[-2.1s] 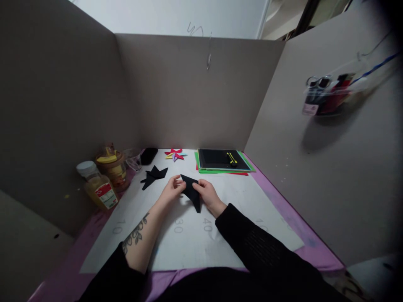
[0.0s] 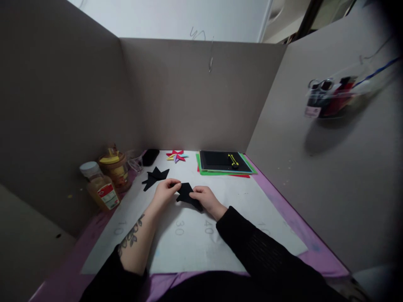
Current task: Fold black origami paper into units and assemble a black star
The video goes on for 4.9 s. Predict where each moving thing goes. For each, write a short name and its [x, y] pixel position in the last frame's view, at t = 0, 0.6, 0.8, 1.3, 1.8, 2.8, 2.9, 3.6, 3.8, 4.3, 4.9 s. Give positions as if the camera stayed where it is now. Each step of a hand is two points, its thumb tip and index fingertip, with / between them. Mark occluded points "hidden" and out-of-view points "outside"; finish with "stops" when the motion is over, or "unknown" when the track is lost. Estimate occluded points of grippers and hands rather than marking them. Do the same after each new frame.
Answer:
black origami paper unit: [186, 193] [185, 196] [175, 181] [173, 179] [175, 179] stops
green paper sheet: [225, 170] [225, 170] [225, 170] [225, 170] [225, 170] [225, 170] [225, 169] [223, 161] [223, 161] [223, 163] [225, 168]
left hand: [181, 184]/[180, 183] [185, 187]/[185, 190] [168, 175]/[168, 177] [164, 173]/[164, 176] [166, 174]/[166, 177] stops
right hand: [190, 194]/[196, 198] [188, 193]/[188, 196] [201, 181]/[199, 184] [214, 176]/[214, 176] [214, 174]/[213, 174] [209, 173]/[210, 174] [210, 173]/[209, 174] [214, 162]/[213, 163] [214, 162]/[213, 163] [212, 164]/[212, 165] [208, 172]/[211, 172]

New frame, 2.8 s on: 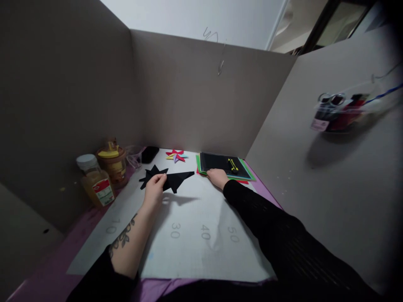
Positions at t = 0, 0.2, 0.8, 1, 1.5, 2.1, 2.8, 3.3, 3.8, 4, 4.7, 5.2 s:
black origami paper unit: [176, 180] [176, 180] [175, 180] [175, 180] [176, 180] [176, 181] [178, 185] [184, 194] [181, 190] [179, 186] [187, 185] [185, 186]
left hand: [167, 174]/[167, 177] [168, 175]/[167, 177] [167, 174]/[166, 178] [166, 174]/[166, 178] [167, 175]/[166, 177] [167, 175]/[167, 178] [169, 177]/[170, 180] [184, 187]/[185, 190] [177, 182]/[177, 185] [172, 178]/[171, 181] [179, 185]/[178, 188] [176, 183]/[175, 187]
right hand: [208, 176]/[209, 177] [209, 176]/[208, 177] [214, 165]/[213, 166] [214, 165]/[213, 166] [212, 167]/[212, 168] [208, 175]/[210, 175] [204, 173]/[206, 178] [187, 188]/[184, 188] [190, 188]/[188, 191] [196, 185]/[195, 189] [188, 188]/[190, 192] [188, 188]/[190, 193]

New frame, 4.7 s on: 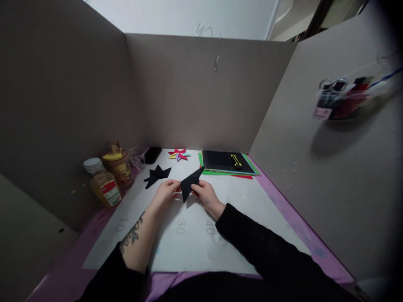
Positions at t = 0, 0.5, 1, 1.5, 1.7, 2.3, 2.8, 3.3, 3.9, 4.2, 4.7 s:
black origami paper unit: [190, 183] [188, 183] [188, 180] [181, 200] [180, 202] [188, 180] [187, 178] [191, 177] [191, 194] [192, 198] [185, 184]
left hand: [182, 183]/[181, 186] [178, 181]/[178, 185] [185, 183]/[180, 188] [178, 178]/[177, 184] [171, 175]/[170, 180] [183, 181]/[180, 187] [191, 185]/[187, 189] [174, 176]/[172, 178] [191, 191]/[195, 190] [188, 184]/[195, 189] [178, 176]/[182, 172]
right hand: [191, 186]/[192, 190] [190, 186]/[192, 191] [191, 186]/[193, 188] [187, 204]/[189, 204] [186, 208]/[190, 208] [198, 181]/[196, 186] [192, 183]/[192, 187] [196, 181]/[197, 186] [195, 185]/[194, 182] [193, 186]/[193, 185] [192, 191]/[187, 179]

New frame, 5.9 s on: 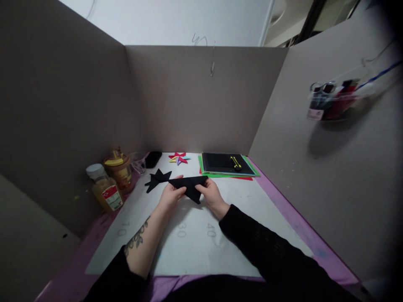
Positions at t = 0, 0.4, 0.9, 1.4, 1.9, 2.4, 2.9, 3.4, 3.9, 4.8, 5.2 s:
black origami paper unit: [191, 186] [193, 188] [191, 189] [190, 178] [191, 179] [190, 180] [191, 186] [189, 183] [183, 179] [187, 185] [188, 186]
left hand: [188, 188]/[183, 176] [192, 191]/[188, 181] [182, 183]/[175, 173] [176, 179]/[174, 174] [176, 179]/[175, 175] [177, 180]/[176, 175] [177, 180]/[174, 172] [178, 181]/[164, 172] [179, 181]/[171, 174] [187, 187]/[180, 183] [183, 183]/[183, 185]
right hand: [195, 186]/[197, 181] [199, 179]/[201, 180] [197, 181]/[197, 182] [202, 176]/[195, 180] [200, 180]/[189, 186] [197, 183]/[194, 185] unknown

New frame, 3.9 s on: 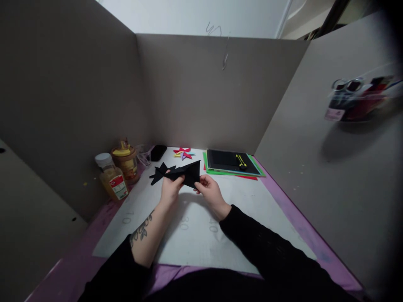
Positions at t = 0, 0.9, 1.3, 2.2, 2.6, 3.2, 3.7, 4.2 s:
black origami paper unit: [188, 174] [192, 179] [193, 180] [200, 173] [191, 181] stops
left hand: [184, 176]/[176, 168] [192, 182]/[185, 177] [188, 178]/[188, 180] [201, 191]/[201, 190] [177, 168]/[180, 167] [191, 181]/[187, 172] [191, 184]/[194, 178] [189, 178]/[184, 170]
right hand: [195, 183]/[198, 182] [194, 188]/[193, 184] [194, 187]/[193, 187] [199, 182]/[200, 182] [201, 182]/[201, 185] [198, 187]/[198, 191] [198, 188]/[195, 190] [196, 185]/[199, 179]

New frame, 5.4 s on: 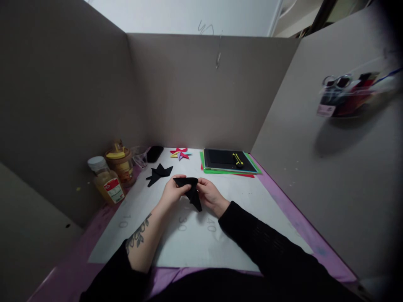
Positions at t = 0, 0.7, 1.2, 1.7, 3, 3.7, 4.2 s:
left hand: [191, 186]/[185, 177] [187, 181]/[187, 177] [187, 186]/[190, 181] [190, 189]/[188, 188] [188, 182]/[189, 185] [189, 184]/[189, 189] [192, 190]/[189, 191]

